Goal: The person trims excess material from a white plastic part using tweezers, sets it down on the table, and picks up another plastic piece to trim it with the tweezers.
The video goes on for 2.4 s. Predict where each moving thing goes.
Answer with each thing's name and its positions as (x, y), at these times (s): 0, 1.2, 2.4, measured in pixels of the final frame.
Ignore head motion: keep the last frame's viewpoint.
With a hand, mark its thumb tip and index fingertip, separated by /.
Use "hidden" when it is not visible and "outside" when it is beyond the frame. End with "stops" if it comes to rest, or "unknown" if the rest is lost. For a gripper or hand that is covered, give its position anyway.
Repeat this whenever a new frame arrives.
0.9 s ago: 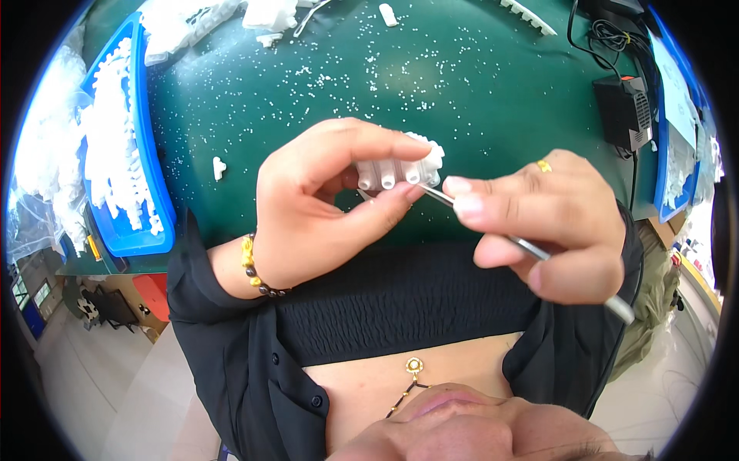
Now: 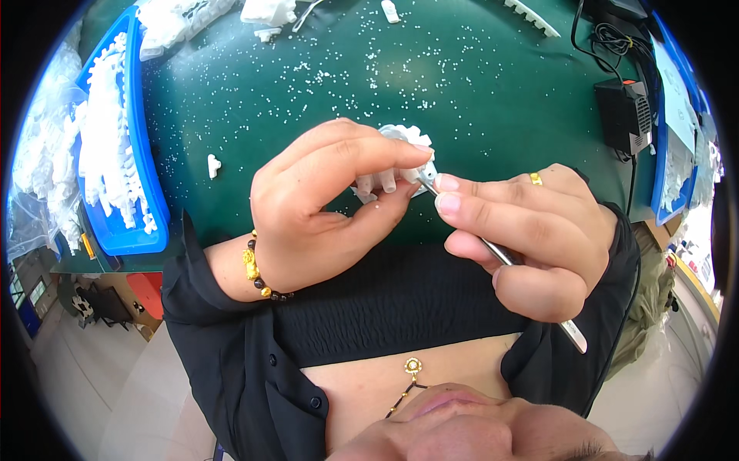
white plastic part: (395, 164) (387, 132) (390, 138)
metal tweezers: (503, 256) (538, 122) (529, 180)
left hand: (391, 182)/(417, 149) (388, 144)/(403, 103) (398, 151)/(407, 108)
right hand: (454, 230)/(517, 259) (526, 131)/(563, 124) (488, 186)/(539, 189)

